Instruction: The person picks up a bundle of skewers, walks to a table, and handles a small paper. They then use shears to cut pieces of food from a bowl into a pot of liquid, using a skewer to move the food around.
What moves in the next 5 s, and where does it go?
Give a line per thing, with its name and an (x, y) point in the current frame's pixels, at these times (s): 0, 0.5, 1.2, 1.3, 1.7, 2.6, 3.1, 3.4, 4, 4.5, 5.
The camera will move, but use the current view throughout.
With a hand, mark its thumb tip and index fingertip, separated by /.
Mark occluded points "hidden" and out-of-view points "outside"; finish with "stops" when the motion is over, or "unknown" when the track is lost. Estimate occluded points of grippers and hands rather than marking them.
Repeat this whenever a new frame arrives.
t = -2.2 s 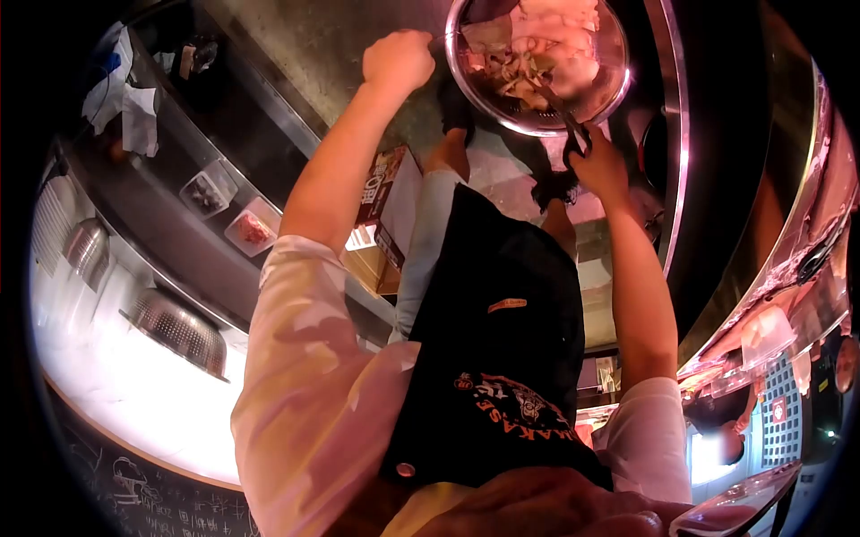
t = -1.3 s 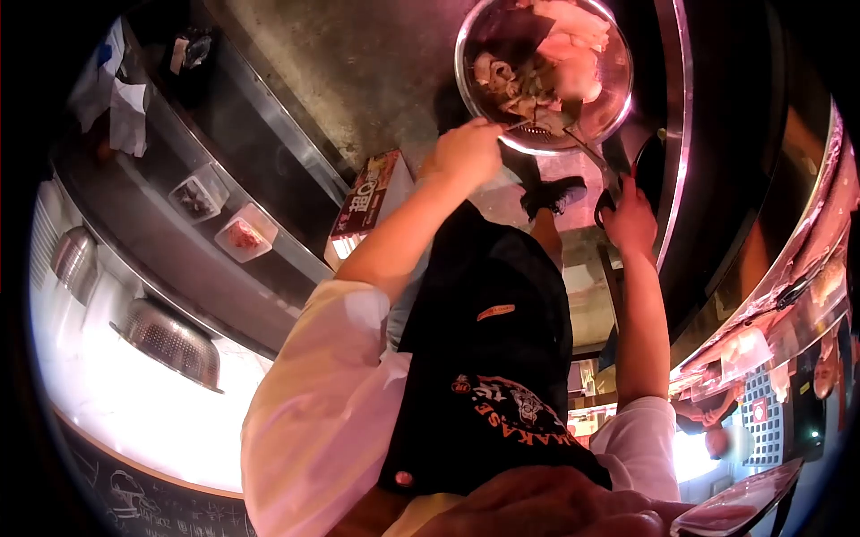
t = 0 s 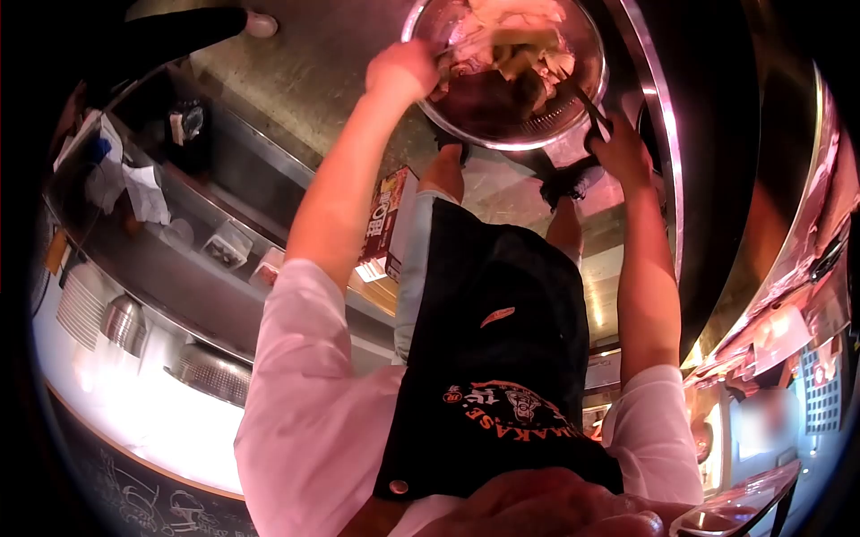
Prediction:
long black-handled kitchen shears: (590, 110) (523, 88) (590, 138) (582, 129) (565, 145) (560, 131) (593, 244) (634, 329) (663, 407) (759, 440) (735, 438)
thin metal skewer: (445, 52) (440, 50) (457, 67) (486, 64) (488, 106) (477, 117) (509, 130) (541, 145) (751, 311) hidden hidden
left hand: (434, 63)/(435, 59) (420, 61)/(431, 53) (439, 78)/(448, 66) (470, 74)/(475, 68) (468, 113)/(481, 108) (463, 134)/(470, 120) (342, 233)/(340, 226) (357, 293)/(353, 291) (665, 361)/(676, 333) unknown
right hand: (588, 137)/(604, 115) (526, 126)/(537, 97) (587, 169)/(600, 151) (578, 152)/(590, 139) (570, 181)/(579, 155) (564, 180)/(584, 144) (583, 291)/(607, 261) (617, 353)/(633, 337) (648, 423)/(666, 403) (721, 495)/(740, 446) (718, 455)/(725, 437)

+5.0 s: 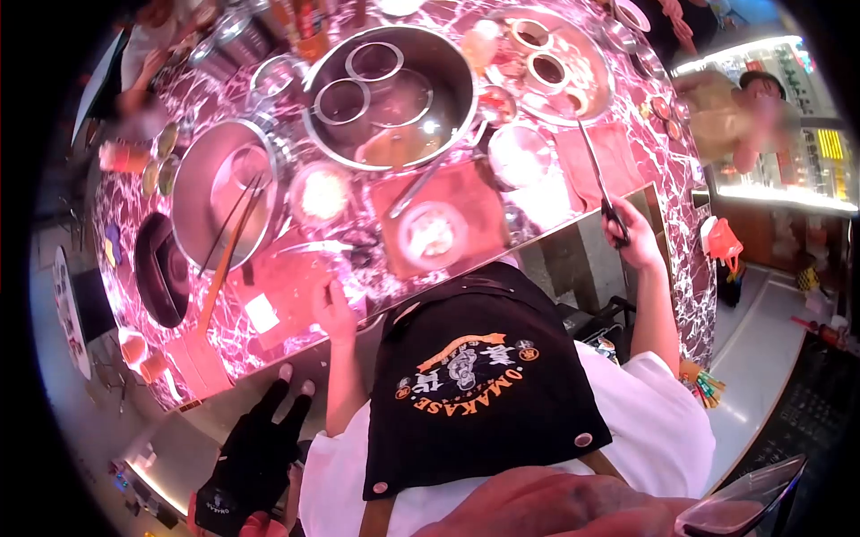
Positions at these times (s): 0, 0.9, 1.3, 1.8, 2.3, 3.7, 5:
long black-handled kitchen shears: (601, 185) (607, 122) (617, 148) (620, 172) (622, 107) (601, 170) (571, 205)
thin metal skewer: (333, 263) (434, 278) (420, 260) (439, 224) (478, 261) hidden (315, 288)
left hand: (334, 283)/(336, 278) (433, 292)/(434, 289) (422, 262)/(427, 267) (438, 231)/(440, 235) (444, 252)/(449, 250) (328, 307)/(325, 301) (321, 312)/(317, 303)
right hand: (608, 223)/(605, 198) (617, 149)/(614, 129) (620, 177)/(623, 152) (622, 202)/(625, 176) (632, 132)/(631, 112) (599, 189)/(608, 162) (569, 217)/(571, 193)

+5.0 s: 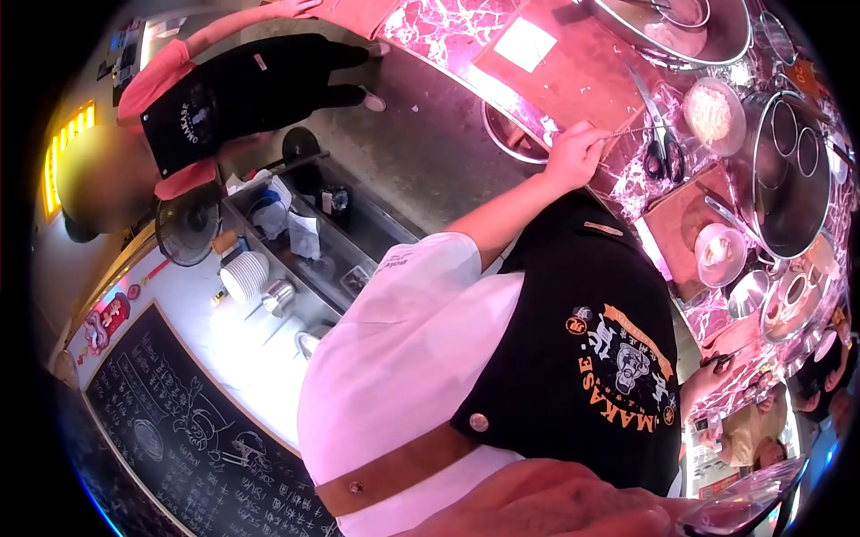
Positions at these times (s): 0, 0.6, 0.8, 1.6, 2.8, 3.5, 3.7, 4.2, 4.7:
long black-handled kitchen shears: (726, 357) (723, 359) (722, 360) (777, 356) (813, 296) (807, 274) (813, 296) (810, 300) (809, 310)
thin metal skewer: (629, 132) (647, 163) (650, 169) (761, 308) hidden hidden (797, 278) (794, 280) (792, 262)
left hand: (599, 144)/(607, 136) (618, 171)/(626, 164) (619, 177)/(627, 170) (750, 309)/(757, 302) (800, 266)/(799, 257) (797, 279)/(796, 268) (791, 281)/(791, 273) (786, 286)/(786, 279) (784, 273)/(784, 267)
right hand: (718, 358)/(733, 354) (715, 360)/(729, 356) (712, 360)/(727, 356) (766, 371)/(776, 362) (815, 311)/(814, 308) (812, 290)/(811, 284) (816, 314)/(816, 300) (809, 318)/(812, 301) (805, 330)/(812, 314)

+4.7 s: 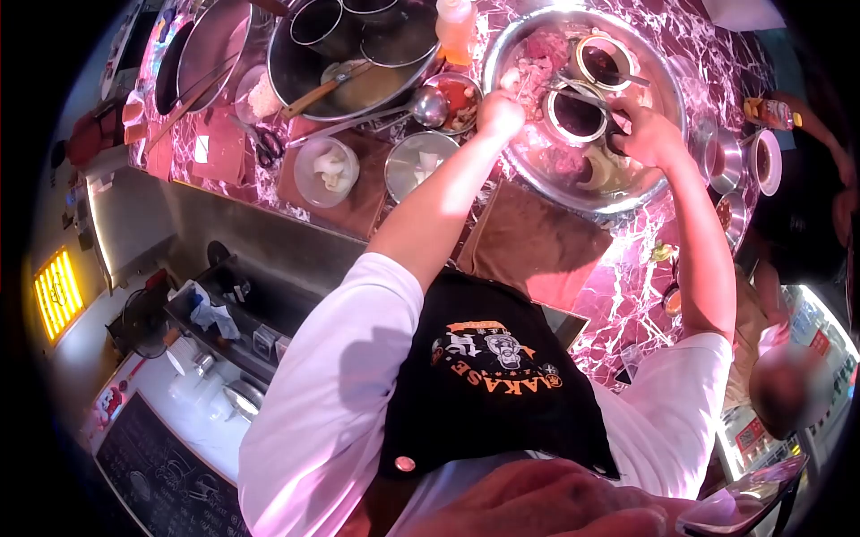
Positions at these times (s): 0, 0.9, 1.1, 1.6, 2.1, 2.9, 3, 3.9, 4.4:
long black-handled kitchen shears: (594, 102) (579, 93) (586, 101) (574, 116) (341, 205) (359, 215) (374, 222) (585, 77) (586, 78)
thin metal skewer: (520, 85) (524, 85) (523, 83) (513, 104) (309, 198) (270, 224) (272, 214) (518, 93) (516, 108)
left hand: (515, 107)/(517, 101) (519, 100)/(526, 100) (518, 101)/(525, 102) (505, 118)/(517, 119) (304, 217)/(310, 210) (256, 245)/(260, 237) (253, 241)/(257, 233) (512, 109)/(512, 108) (504, 123)/(505, 124)
right hand: (617, 134)/(616, 105) (601, 124)/(590, 96) (605, 146)/(606, 109) (603, 173)/(592, 129) (378, 239)/(355, 211) (372, 243)/(370, 217) (400, 258)/(391, 225) (617, 105)/(598, 81) (615, 108)/(597, 78)

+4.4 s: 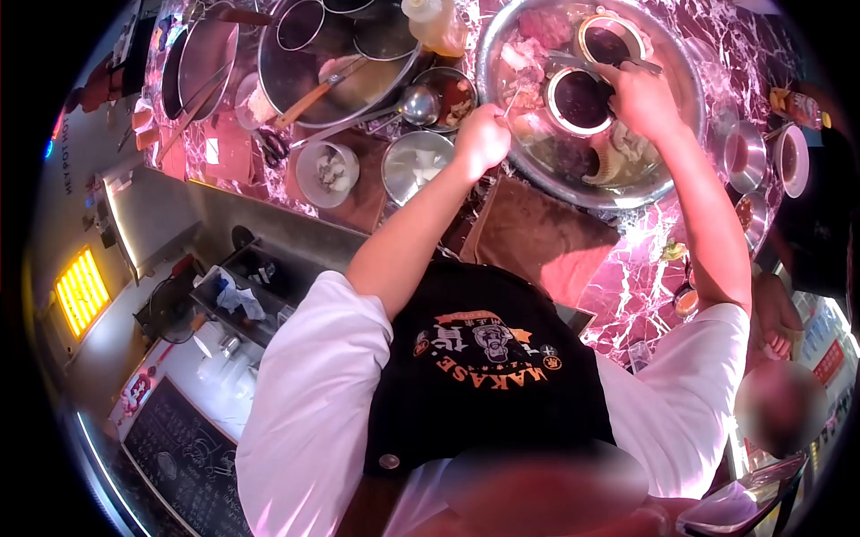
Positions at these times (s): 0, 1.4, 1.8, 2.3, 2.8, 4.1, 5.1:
long black-handled kitchen shears: (586, 66) (577, 71) (574, 81) (570, 71) (585, 84) (598, 240) (681, 200)
thin metal skewer: (512, 101) (509, 75) (517, 73) (514, 65) (517, 77) hidden (584, 173)
left hand: (499, 117)/(502, 118) (501, 96)/(503, 96) (506, 92)/(513, 93) (507, 88)/(516, 85) (504, 104)/(513, 103) (350, 229)/(357, 220) (554, 186)/(558, 187)
right hand: (620, 99)/(599, 66) (603, 113)/(596, 79) (594, 120)/(596, 89) (594, 122)/(596, 88) (611, 139)/(601, 94) (601, 293)/(615, 261) (696, 241)/(695, 222)

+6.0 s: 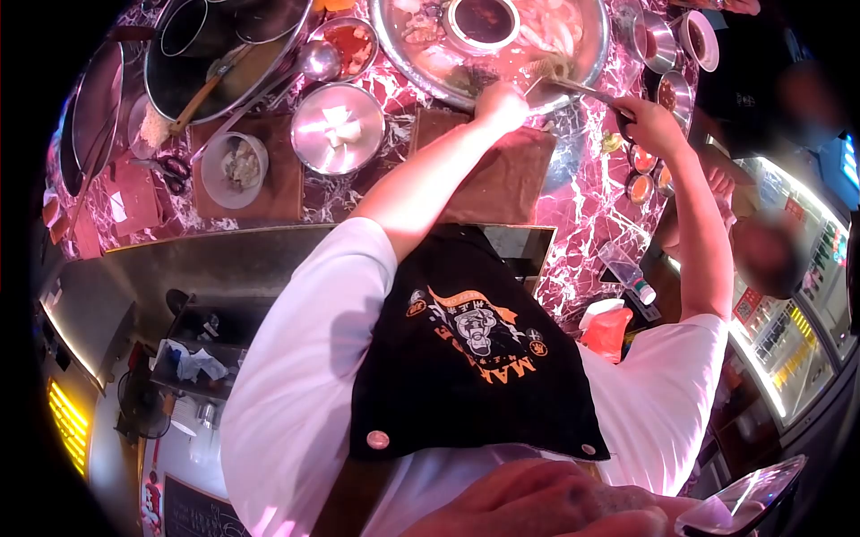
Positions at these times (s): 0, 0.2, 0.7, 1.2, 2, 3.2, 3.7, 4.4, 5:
long black-handled kitchen shears: (594, 94) (593, 93) (569, 94) (555, 104) (561, 124) (263, 208) (265, 211) (279, 190) (224, 221)
thin metal skewer: (533, 85) (540, 89) (534, 85) (522, 84) (502, 87) (205, 222) (209, 216) (194, 248) (152, 238)
left hand: (522, 103)/(525, 105) (528, 105)/(530, 107) (519, 102)/(519, 104) (511, 97)/(513, 105) (478, 102)/(480, 100) (204, 239)/(214, 234) (209, 233)/(219, 229) (197, 271)/(207, 269) (150, 248)/(153, 244)
right hand: (631, 123)/(616, 105) (617, 122)/(611, 97) (593, 124)/(584, 96) (561, 133)/(568, 105) (578, 174)/(577, 144) (300, 235)/(277, 206) (294, 244)/(277, 209) (298, 211)/(287, 187) (232, 255)/(233, 224)

